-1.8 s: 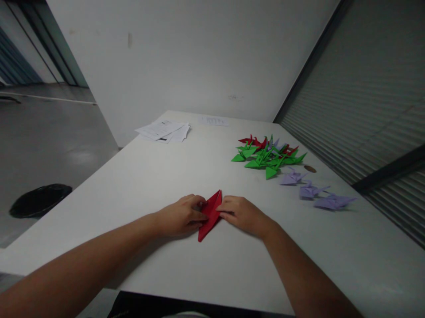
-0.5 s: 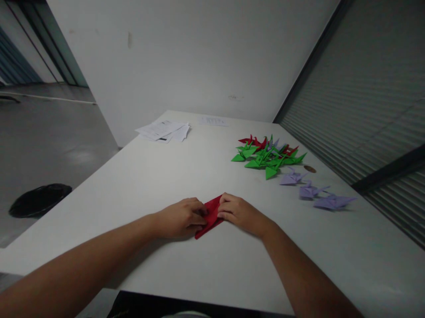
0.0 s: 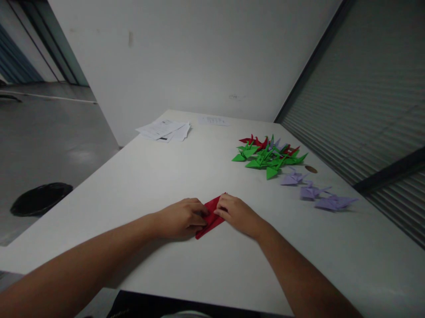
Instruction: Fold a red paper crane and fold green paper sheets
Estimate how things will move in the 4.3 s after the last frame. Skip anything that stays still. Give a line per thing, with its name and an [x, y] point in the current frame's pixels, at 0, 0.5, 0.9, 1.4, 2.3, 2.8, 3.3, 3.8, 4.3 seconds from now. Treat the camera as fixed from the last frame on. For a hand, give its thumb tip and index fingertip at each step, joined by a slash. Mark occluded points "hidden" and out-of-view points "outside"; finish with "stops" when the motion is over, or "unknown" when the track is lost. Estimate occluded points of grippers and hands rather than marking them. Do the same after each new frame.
partly folded red origami paper: [211, 216] [211, 216] [211, 215] [211, 212] [207, 207] [204, 203] stops
left hand: [202, 229]/[206, 230] [201, 229]/[208, 229] [202, 229]/[210, 228] [203, 221]/[211, 212] [205, 207]/[202, 188] [206, 203]/[202, 191] stops
right hand: [214, 211]/[218, 216] [216, 212]/[218, 217] [218, 215]/[219, 218] [220, 211]/[222, 212] [218, 206]/[219, 209] [215, 204]/[219, 196] [212, 206]/[212, 208] [210, 205]/[206, 205] [210, 200]/[215, 195]

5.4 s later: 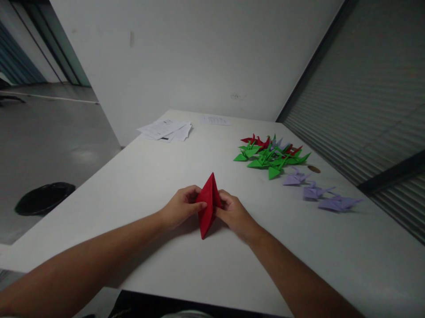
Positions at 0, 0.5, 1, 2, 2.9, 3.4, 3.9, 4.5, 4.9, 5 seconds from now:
partly folded red origami paper: [209, 205] [209, 205] [209, 207] [211, 203] [216, 193] [218, 193] [217, 193] [211, 213] [212, 216] [212, 217]
left hand: [209, 204]/[206, 199] [212, 213]/[207, 188] [207, 204]/[203, 187] [209, 207]/[198, 188] [213, 205]/[205, 208] [213, 210]/[204, 211] [213, 212]/[201, 205] [204, 213]/[206, 210] [204, 222]/[217, 223] [203, 222]/[216, 223]
right hand: [206, 207]/[206, 200] [207, 207]/[215, 204] [212, 203]/[219, 200] [215, 198]/[224, 195] [221, 193]/[229, 192] [225, 191]/[233, 191] [223, 191]/[231, 190] [215, 209]/[218, 204] [219, 211]/[219, 207] [219, 209]/[219, 208]

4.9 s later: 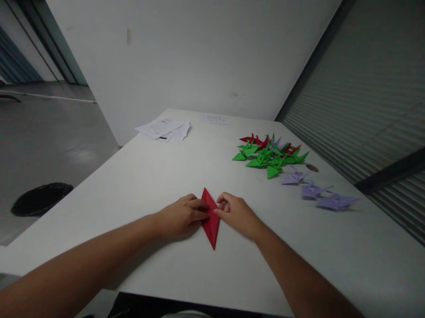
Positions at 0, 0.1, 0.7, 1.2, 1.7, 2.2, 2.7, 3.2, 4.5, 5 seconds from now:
left hand: [201, 222]/[214, 223] [201, 222]/[214, 223] [200, 223]/[211, 220] [195, 217]/[204, 218] [197, 212]/[205, 213] [202, 214]/[209, 215] [205, 213]/[208, 216] [201, 224]/[209, 219] [196, 232]/[205, 227] [198, 230]/[205, 228]
right hand: [216, 211]/[217, 207] [217, 209]/[217, 208] [216, 212]/[210, 212] [218, 216]/[206, 217] [217, 217]/[206, 217] [216, 216]/[206, 219] [215, 216]/[206, 218] [215, 218]/[206, 218] [223, 227]/[208, 224] [221, 209]/[215, 211]

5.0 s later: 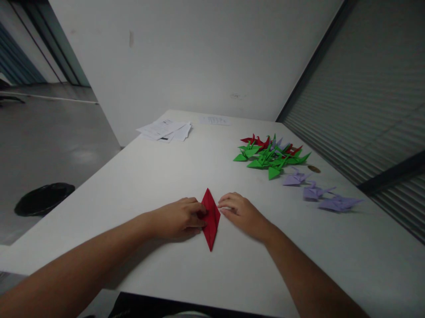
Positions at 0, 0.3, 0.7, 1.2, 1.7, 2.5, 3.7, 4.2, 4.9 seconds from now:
partly folded red origami paper: [210, 217] [210, 217] [211, 217] [211, 216] [211, 219] [209, 210] [209, 202] [209, 206] [211, 217]
left hand: [199, 231]/[206, 229] [199, 233]/[211, 225] [199, 234]/[210, 225] [203, 215]/[204, 201] [206, 219]/[207, 189] [208, 208]/[204, 183] [210, 202]/[208, 197] [209, 206]/[203, 194] [205, 215]/[212, 217]
right hand: [222, 210]/[217, 212] [217, 212]/[218, 207] [213, 214]/[217, 209] [213, 214]/[217, 209] [214, 216]/[215, 207] [208, 210]/[211, 207] [213, 207]/[211, 203] [214, 202]/[220, 194] [219, 214]/[219, 207]

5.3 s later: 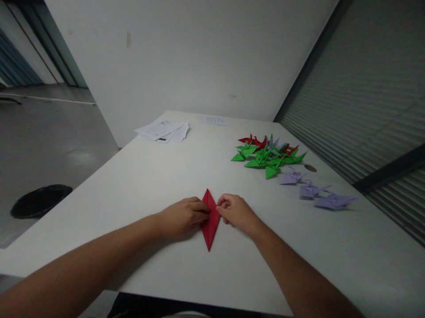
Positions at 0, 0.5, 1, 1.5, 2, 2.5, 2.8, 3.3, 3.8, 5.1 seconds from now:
left hand: [202, 222]/[212, 224] [201, 222]/[213, 225] [203, 224]/[212, 225] [194, 214]/[199, 217] [196, 216]/[203, 215] [199, 219]/[206, 221] [201, 222]/[211, 224] [202, 224]/[208, 223] [204, 224]/[209, 220] [204, 216]/[207, 217]
right hand: [217, 210]/[217, 208] [215, 212]/[215, 209] [214, 213]/[210, 212] [212, 218]/[207, 217] [212, 219]/[205, 210] [211, 219]/[206, 217] [212, 219]/[208, 219] [215, 221]/[208, 222] [214, 234]/[207, 222] [211, 213]/[215, 208]

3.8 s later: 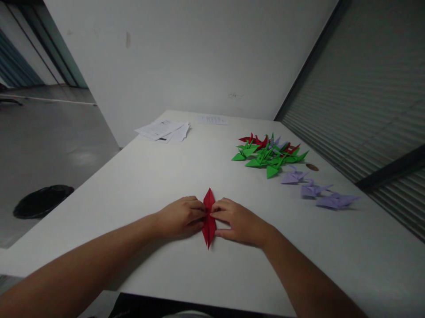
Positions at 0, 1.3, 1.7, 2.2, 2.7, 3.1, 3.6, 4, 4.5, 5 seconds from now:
partly folded red origami paper: [209, 217] [209, 218] [209, 217] [208, 209] stops
left hand: [205, 224]/[210, 221] [205, 216]/[208, 218] [203, 215]/[204, 209] [205, 209]/[202, 186] [207, 204]/[194, 193] [205, 205]/[195, 201] [205, 205]/[201, 205] [207, 206]/[198, 195] [206, 205]/[199, 197] [207, 207]/[200, 202]
right hand: [215, 234]/[208, 223] [212, 213]/[215, 208] [211, 213]/[214, 211] [210, 205]/[214, 203] [207, 206]/[214, 203] [206, 206]/[211, 206] [206, 206]/[208, 211] [208, 208]/[211, 209] [208, 203]/[211, 200] [207, 204]/[208, 205]

